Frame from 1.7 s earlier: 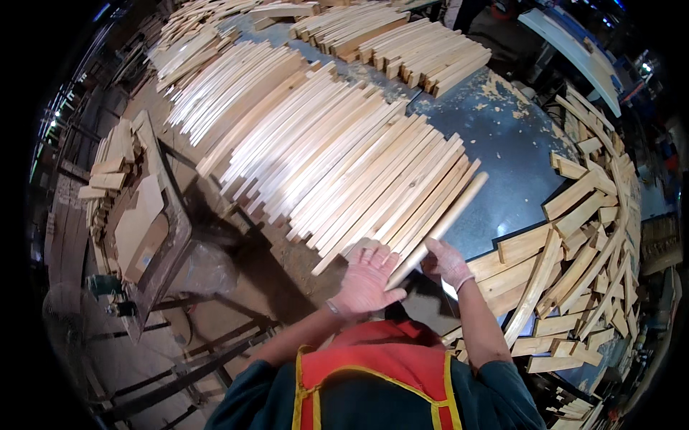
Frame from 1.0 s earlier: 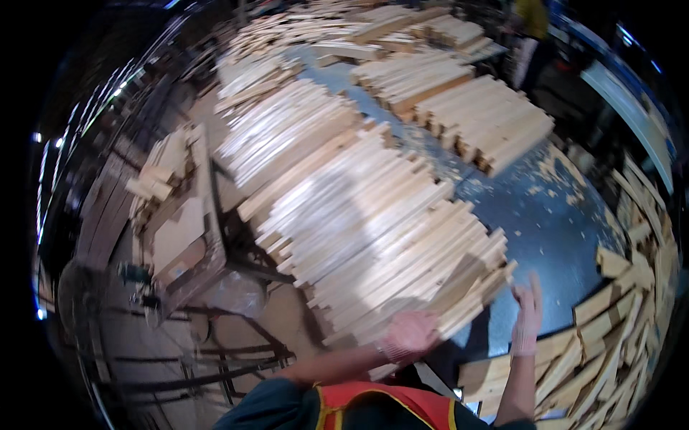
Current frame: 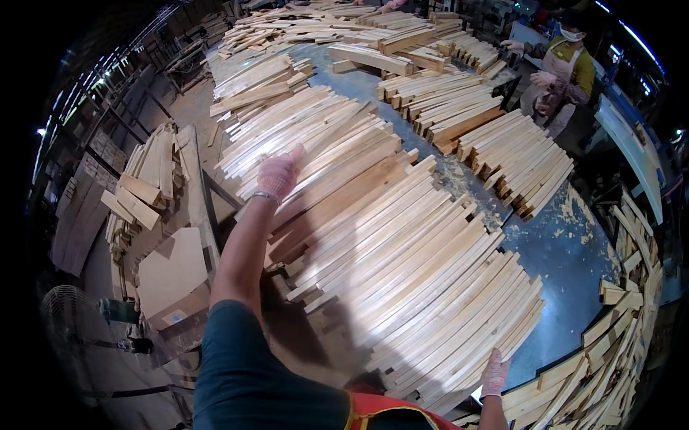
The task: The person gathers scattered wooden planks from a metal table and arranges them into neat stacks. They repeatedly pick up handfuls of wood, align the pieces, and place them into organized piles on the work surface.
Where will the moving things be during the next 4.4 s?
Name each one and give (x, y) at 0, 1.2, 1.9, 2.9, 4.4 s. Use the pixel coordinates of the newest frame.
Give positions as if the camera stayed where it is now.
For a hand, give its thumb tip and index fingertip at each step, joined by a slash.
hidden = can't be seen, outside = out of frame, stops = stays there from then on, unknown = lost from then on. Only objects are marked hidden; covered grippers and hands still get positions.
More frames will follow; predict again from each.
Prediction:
bundle of wooden planks: (468, 328) (468, 336) (471, 336) (475, 332) (521, 333)
left hand: (301, 170)/(300, 156) (358, 339)/(361, 342) (377, 356)/(380, 350) (381, 362)/(387, 336) (524, 343)/(512, 304)
right hand: (497, 350)/(506, 348) (489, 354)/(499, 342) (515, 342)/(527, 335) (437, 374)/(440, 360) (548, 347)/(551, 340)

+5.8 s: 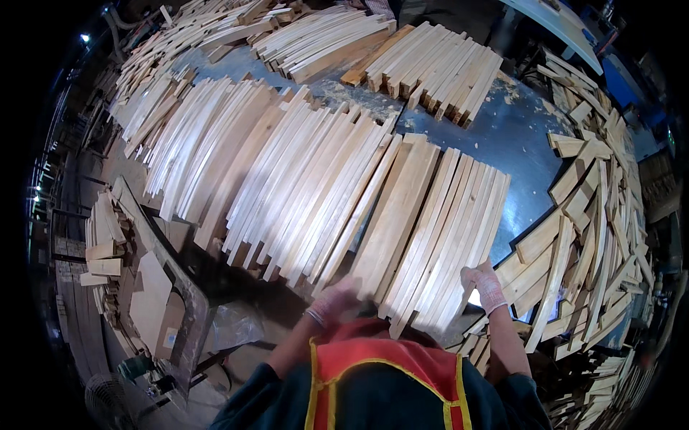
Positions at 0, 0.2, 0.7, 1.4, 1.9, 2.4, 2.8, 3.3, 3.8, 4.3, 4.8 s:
bundle of wooden planks: (450, 242) (453, 240) (451, 233) (514, 122) (508, 130) (503, 108) stops
orange-brown wooden plank: (377, 55) (377, 55) (377, 55) (377, 55) (380, 56) (374, 50) (422, 70) (628, 127) hidden hidden hidden
tan wooden plank: hidden hidden hidden hidden hidden hidden hidden hidden (554, 210) (407, 210) (394, 218)
small bundle of wooden planks: hidden hidden hidden hidden hidden hidden hidden hidden (336, 200) (336, 200) (345, 212)
left hand: (364, 291)/(362, 281) (385, 294)/(384, 282) (413, 268)/(389, 252) (494, 116)/(485, 110) (356, 77)/(351, 74) (348, 71)/(341, 72) (368, 104)/(372, 104) (498, 244)/(492, 221) (368, 269)/(367, 234) (333, 266)/(317, 242) (262, 264)/(266, 263)
right hand: (464, 270)/(477, 250) (469, 266)/(473, 257) (467, 265)/(469, 257) (550, 145)/(543, 144) (542, 145)/(545, 143) (528, 130)/(531, 136) (460, 177)/(454, 163) (618, 152)/(625, 158) (568, 221)/(566, 203) (423, 159)/(420, 174) (444, 239)/(454, 235)

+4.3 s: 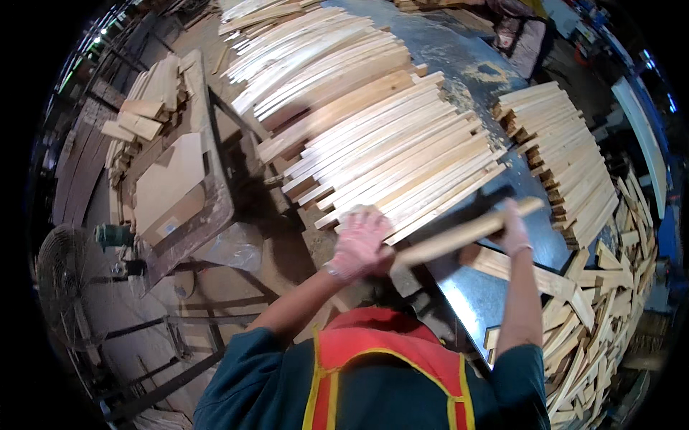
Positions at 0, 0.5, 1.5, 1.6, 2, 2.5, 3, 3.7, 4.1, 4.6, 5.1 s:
tan wooden plank: (465, 233) (450, 233) hidden hidden hidden hidden hidden hidden hidden hidden hidden
small bundle of wooden planks: (420, 188) (414, 203) (457, 224) (462, 222) (587, 135) (426, 200) (434, 188) (423, 200) hidden hidden hidden
flat wooden plank: hidden hidden hidden hidden hidden (534, 240) (518, 243) (447, 216) hidden hidden hidden
wide bundle of wooden planks: hidden hidden hidden hidden hidden hidden (411, 165) (403, 173) (399, 175) (441, 187) (471, 168)
left hand: (386, 247)/(385, 218) (312, 207)/(314, 207) (453, 211)/(426, 199) (467, 209)/(439, 194) (538, 165)/(520, 99) (383, 187)/(399, 171) (428, 257)/(442, 222) (400, 217)/(393, 188) (284, 170)/(301, 172) (342, 238)/(328, 243) (398, 202)/(388, 184)
right hand: (509, 201)/(495, 211) (483, 277)/(489, 278) (474, 217)/(489, 216) (479, 215)/(488, 214) (569, 196)/(587, 185) (431, 243)/(460, 223) (507, 257)/(524, 229) (432, 231)/(446, 231) (423, 232)/(429, 230) (474, 247)/(477, 244) (486, 240)/(490, 243)

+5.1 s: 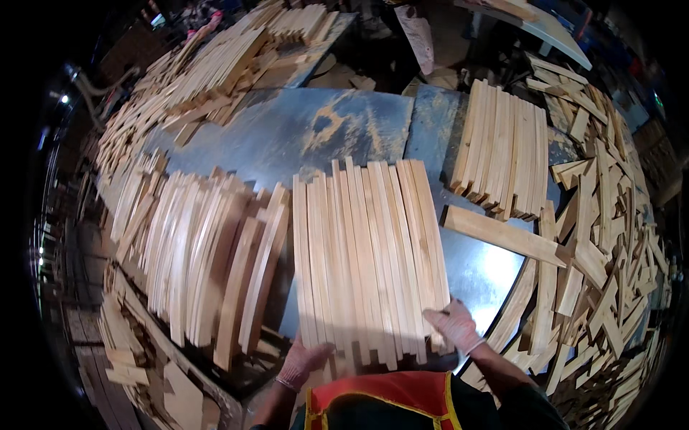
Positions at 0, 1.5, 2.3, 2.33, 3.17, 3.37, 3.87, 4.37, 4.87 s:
bundle of wooden planks: (501, 150) (511, 147) (517, 147) (517, 146) (506, 149) stops
wide bundle of wooden planks: (368, 258) (357, 110) stops
thin wooden plank: hidden (495, 141) (503, 125) (503, 125) (619, 123) (621, 120) hidden hidden hidden
long tan wooden plank: (506, 236) (506, 236) (506, 236) (506, 236) (506, 236) (511, 238) (423, 274) (284, 277) (342, 337)
pale wooden plank: hidden hidden hidden hidden hidden hidden hidden (580, 261) (568, 275)
left hand: (328, 345)/(315, 325) (396, 240)/(397, 209) (502, 140)/(485, 127) (501, 140)/(485, 127) (512, 276)/(516, 241) (488, 317)/(490, 288) (409, 334)/(397, 303) (275, 294)/(264, 272) (446, 343)/(445, 314)
right hand: (426, 315)/(439, 300) (497, 170)/(503, 165) (504, 132)/(502, 132) (507, 133)/(505, 132) (599, 171)/(599, 160) (539, 227)/(545, 208) (450, 314)/(465, 280) (477, 320)/(496, 303) (540, 314)/(550, 298)

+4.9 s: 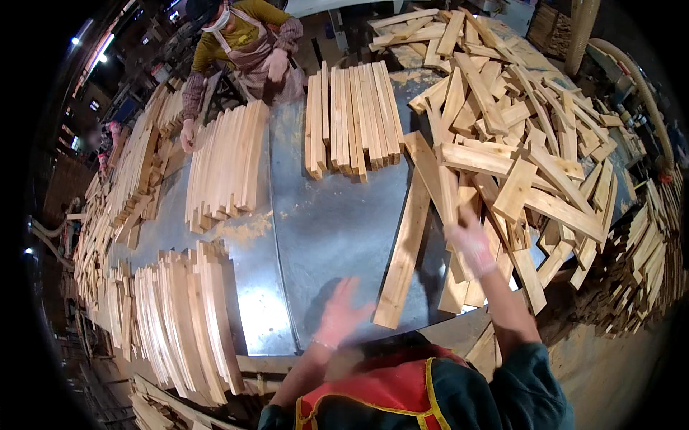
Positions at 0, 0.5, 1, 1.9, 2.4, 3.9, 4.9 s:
bundle of wooden planks: (352, 118) (352, 118) (352, 118) (352, 118) (352, 118) (228, 172) (226, 169)
pale wooden plank: (447, 183) (367, 261) (226, 298) (234, 309) (234, 309) hidden hidden
light wooden plank: (427, 177) (443, 185) (306, 295) (180, 339) hidden hidden hidden
knotty wooden plank: hidden hidden hidden hidden (487, 174) hidden (485, 196)
left hand: (369, 305)/(357, 280) (370, 315)/(367, 302) (247, 356)/(235, 342) (194, 347)/(181, 339) (187, 335)/(176, 321) (217, 235)/(209, 230) (339, 299)/(334, 268)
right hand: (449, 235)/(460, 215) (452, 240)/(465, 210) (318, 329)/(317, 303) (316, 323)/(317, 316) (372, 263)/(380, 244) (245, 183)/(251, 169) (446, 250)/(449, 251)

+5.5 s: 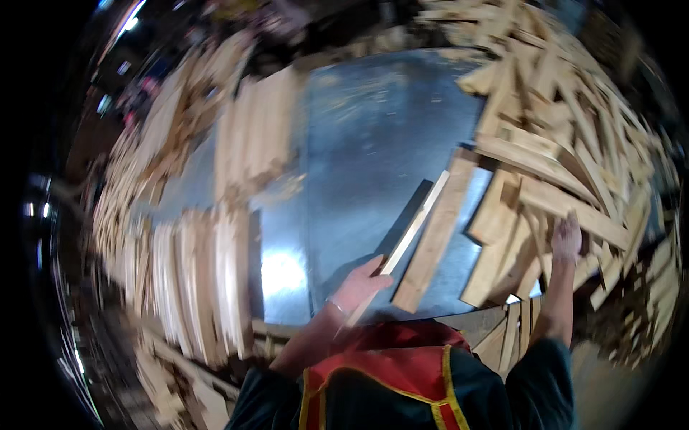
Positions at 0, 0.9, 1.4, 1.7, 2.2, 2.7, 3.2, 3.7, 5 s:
pale wooden plank: (571, 213) (349, 253) (250, 267) hidden hidden hidden hidden hidden hidden
wide wooden plank: (435, 231) (435, 231) (435, 231) (435, 231) (410, 249) (334, 225) (320, 242) (262, 256) hidden
light wooden plank: hidden (586, 213) (613, 200) (594, 174) (523, 159) (321, 284) (305, 262) (275, 255) hidden
broad pale wooden plank: hidden hidden (554, 215) (554, 215) (554, 215) (554, 215) (554, 215) (557, 207) (408, 285)
left hand: (394, 279)/(388, 256) (332, 299)/(322, 287) (256, 298)/(243, 286) (392, 294)/(383, 268) (391, 287)/(404, 274) (348, 292)/(328, 273) (334, 281)/(314, 256) (282, 303)/(261, 284) (327, 245)/(323, 217)
right hand: (576, 220)/(571, 214) (336, 295)/(332, 287) (583, 226)/(593, 221) (599, 211)/(609, 185) (554, 196)/(550, 164) (347, 262)/(357, 256) (347, 260)/(352, 256) (552, 195)/(559, 197) (452, 344)/(458, 295)

